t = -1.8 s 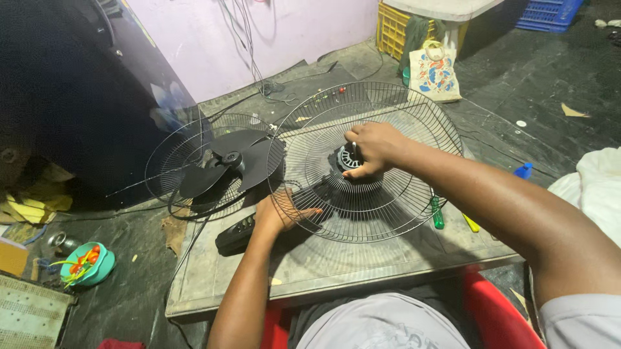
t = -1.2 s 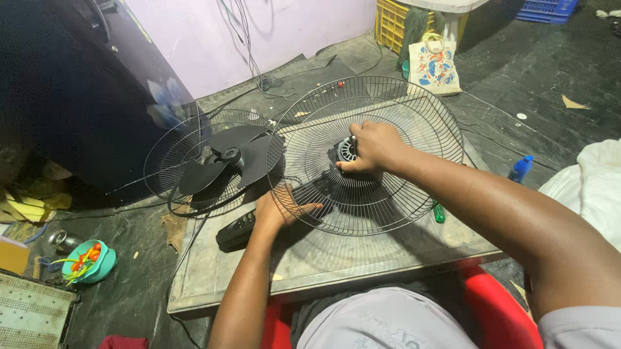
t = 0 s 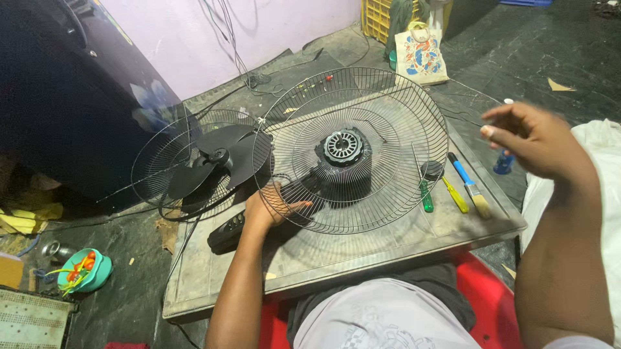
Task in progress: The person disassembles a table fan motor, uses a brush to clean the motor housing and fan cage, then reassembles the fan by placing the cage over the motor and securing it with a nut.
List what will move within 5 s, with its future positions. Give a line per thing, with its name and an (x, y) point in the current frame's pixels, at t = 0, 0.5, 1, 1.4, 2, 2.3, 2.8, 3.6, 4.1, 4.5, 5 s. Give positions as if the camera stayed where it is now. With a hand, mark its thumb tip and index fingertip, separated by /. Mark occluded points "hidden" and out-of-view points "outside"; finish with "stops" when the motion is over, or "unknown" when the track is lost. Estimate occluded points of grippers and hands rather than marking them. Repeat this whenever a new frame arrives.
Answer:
black round blade cap: (432, 171) (429, 172) (505, 105) (342, 135) (337, 138) (336, 134) (336, 133) (313, 205) (318, 168) (339, 128) (340, 129)
right hand: (485, 133)/(484, 120) (425, 182)/(429, 162) (488, 116)/(508, 93) (346, 151)/(330, 125) (341, 151)/(322, 128) (339, 146)/(322, 125) (330, 148)/(328, 120) (334, 188)/(310, 161) (328, 181)/(306, 165) (341, 145)/(323, 117) (326, 149)/(339, 123)

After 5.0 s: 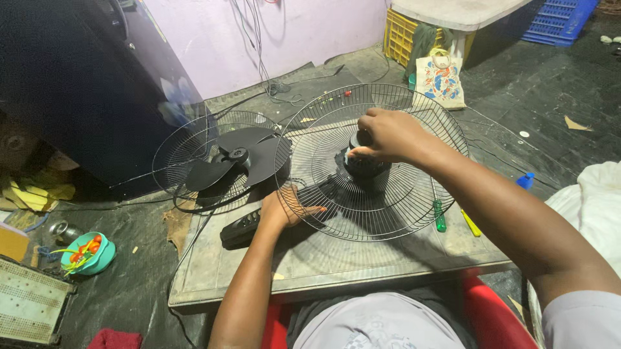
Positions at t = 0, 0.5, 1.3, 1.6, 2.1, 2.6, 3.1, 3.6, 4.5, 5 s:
right hand: (352, 156)/(366, 132) (351, 154)/(357, 130) (377, 145)/(346, 148) (364, 159)/(352, 142) (366, 156)/(353, 138) (376, 157)/(333, 128) (368, 161)/(337, 133) (366, 154)/(350, 121) (420, 114)/(417, 92) (365, 161)/(372, 118)

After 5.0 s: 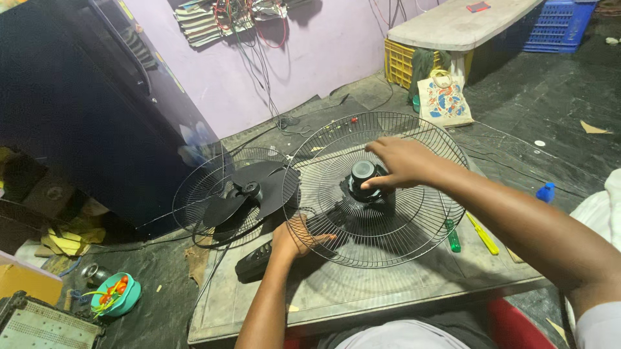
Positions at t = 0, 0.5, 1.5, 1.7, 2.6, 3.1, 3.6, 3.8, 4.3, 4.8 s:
right hand: (367, 189)/(370, 147) (422, 127)/(431, 111) (383, 186)/(358, 134) (365, 188)/(363, 141) (380, 189)/(355, 156) (370, 179)/(372, 148) (384, 192)/(377, 152) (375, 189)/(368, 147) (365, 186)/(361, 153) (373, 192)/(369, 153)

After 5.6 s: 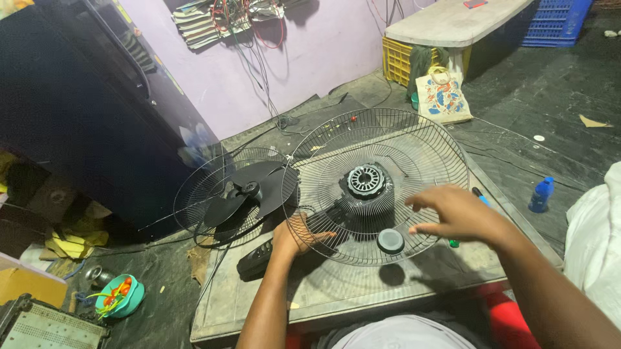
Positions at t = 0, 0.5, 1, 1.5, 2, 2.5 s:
black round blade cap: (390, 241) (423, 230) (464, 216) (462, 207) (459, 216) (459, 216)
left hand: (338, 236)/(299, 210) (337, 237)/(303, 218) (337, 236)/(303, 221) (336, 235)/(303, 220) (334, 236)/(303, 226) (314, 228)/(300, 224)
right hand: (412, 234)/(406, 201) (389, 291)/(369, 241) (456, 220)/(438, 203) (455, 199)/(453, 191) (454, 176)/(456, 173) (452, 171)/(458, 162)

